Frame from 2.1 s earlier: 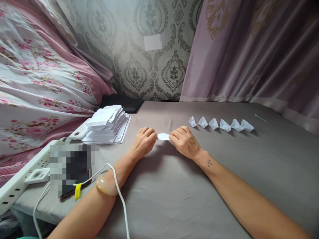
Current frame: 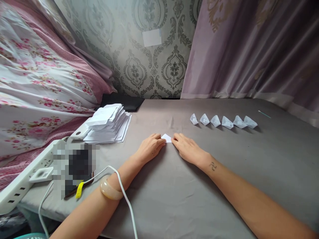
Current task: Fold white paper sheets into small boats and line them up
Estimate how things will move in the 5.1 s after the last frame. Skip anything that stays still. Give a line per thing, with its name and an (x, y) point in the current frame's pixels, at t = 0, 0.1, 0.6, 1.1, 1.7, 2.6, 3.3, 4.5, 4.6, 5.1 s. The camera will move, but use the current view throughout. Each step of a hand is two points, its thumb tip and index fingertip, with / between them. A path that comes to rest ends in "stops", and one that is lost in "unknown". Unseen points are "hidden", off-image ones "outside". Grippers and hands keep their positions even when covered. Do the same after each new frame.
folded white paper: (166, 138) (167, 138) (166, 130) (167, 136) (162, 130) (162, 132) (162, 135) (160, 137) (159, 135) (163, 143)
left hand: (165, 143)/(167, 143) (165, 142)/(167, 143) (163, 133)/(164, 136) (164, 134)/(166, 133) (160, 131)/(164, 130) (160, 132)/(164, 129) (161, 132)/(165, 130) (160, 131)/(160, 135) (156, 129)/(161, 134) (162, 133)/(163, 133)
right hand: (179, 144)/(173, 147) (181, 144)/(175, 148) (175, 128)/(172, 127) (167, 134)/(166, 137) (170, 136)/(163, 135) (170, 137)/(160, 128) (165, 133)/(162, 131) (163, 137)/(158, 137) (164, 135)/(160, 137) (164, 133)/(163, 137)

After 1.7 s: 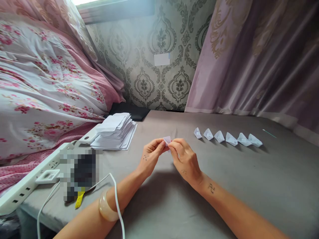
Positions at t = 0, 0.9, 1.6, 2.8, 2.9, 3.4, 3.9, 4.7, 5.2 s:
folded white paper: (167, 141) (167, 144) (167, 147) (164, 148) (164, 146) (167, 155) (167, 157) stops
left hand: (165, 143)/(169, 141) (165, 143)/(169, 141) (166, 144)/(170, 141) (165, 143)/(164, 146) stops
right hand: (174, 148)/(168, 146) (174, 149)/(165, 139) (170, 145)/(167, 142) (168, 149)/(163, 148) (168, 147)/(165, 148) (169, 144)/(167, 149) (167, 143)/(166, 144) (168, 149)/(161, 145) (171, 145)/(166, 148)

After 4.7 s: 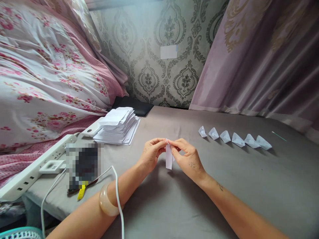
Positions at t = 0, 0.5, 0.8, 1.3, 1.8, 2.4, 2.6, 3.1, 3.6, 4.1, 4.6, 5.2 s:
folded white paper: (169, 155) (170, 156) (170, 160) (170, 159) (179, 151) (173, 137) (173, 138) (174, 140) (172, 145) (171, 143) (171, 153) (173, 154)
left hand: (169, 141)/(169, 143) (171, 141)/(171, 144) (173, 143)/(171, 146) (173, 144)/(171, 147) (173, 148)/(176, 143) (172, 142)/(172, 141) (170, 140)/(172, 141) (173, 143)/(174, 142) (169, 141)/(172, 140) (171, 142)/(173, 140) (169, 140)/(172, 138) (169, 140)/(168, 139)
right hand: (173, 147)/(166, 142) (176, 143)/(171, 146) (171, 144)/(170, 149) (171, 147)/(171, 149) (178, 143)/(180, 143) (179, 141)/(177, 146) (182, 138)/(182, 139) (178, 144)/(174, 144) (175, 146)/(170, 136) (175, 143)/(171, 141) (172, 143)/(170, 144) (174, 142)/(171, 145)

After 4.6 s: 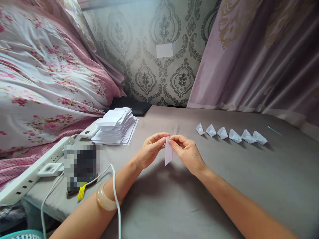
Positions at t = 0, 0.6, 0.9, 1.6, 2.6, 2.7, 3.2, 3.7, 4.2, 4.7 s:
left hand: (166, 139)/(169, 136) (166, 139)/(166, 138) (170, 141)/(171, 140) (168, 140)/(170, 140) (168, 140)/(167, 142) (167, 140)/(167, 142) (167, 141)/(168, 141) (168, 139)/(169, 141) (170, 141)/(168, 144) (169, 143)/(168, 144)
right hand: (170, 141)/(168, 142) (171, 140)/(169, 143) (175, 139)/(171, 141) (171, 141)/(175, 141) (168, 143)/(166, 138) (168, 143)/(165, 138) (172, 146)/(162, 139) (174, 144)/(166, 142) (169, 142)/(168, 146) (169, 145)/(168, 146)

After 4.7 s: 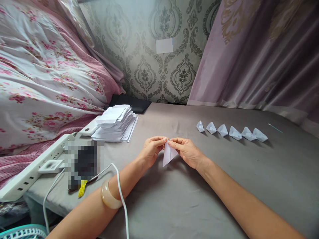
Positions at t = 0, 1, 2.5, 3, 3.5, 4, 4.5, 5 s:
folded white paper: (168, 153) (177, 145) (167, 141) (168, 142) (168, 142) (169, 145) (171, 150) (170, 150)
left hand: (169, 140)/(168, 141) (176, 145)/(176, 146) (167, 143)/(169, 136) (169, 145)/(173, 138) (168, 137)/(170, 138) (170, 138)/(171, 141) (169, 146)/(168, 148) (163, 148)/(170, 153)
right hand: (169, 142)/(168, 143) (181, 136)/(179, 136) (174, 145)/(169, 136) (176, 145)/(168, 134) (177, 139)/(170, 137) (171, 139)/(170, 143) (175, 145)/(172, 147) (176, 148)/(172, 150)

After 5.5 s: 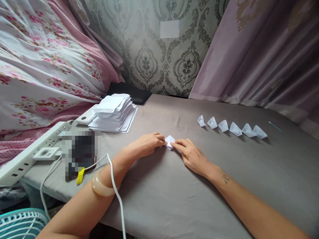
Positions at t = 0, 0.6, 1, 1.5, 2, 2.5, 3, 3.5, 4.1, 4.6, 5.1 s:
left hand: (153, 144)/(168, 145) (157, 143)/(169, 146) (156, 146)/(165, 148) (161, 148)/(170, 148) (167, 143)/(166, 144) (165, 139)/(163, 142) (165, 139)/(163, 142) (165, 139)/(163, 142) (164, 141)/(168, 145) (162, 146)/(168, 146) (158, 145)/(164, 145)
right hand: (183, 151)/(170, 144) (183, 152)/(169, 145) (185, 154)/(168, 148) (183, 152)/(171, 147) (176, 147)/(174, 146) (178, 140)/(177, 146) (177, 139)/(179, 145) (177, 140)/(179, 144) (181, 141)/(176, 141) (174, 148)/(169, 144) (171, 150)/(168, 145)

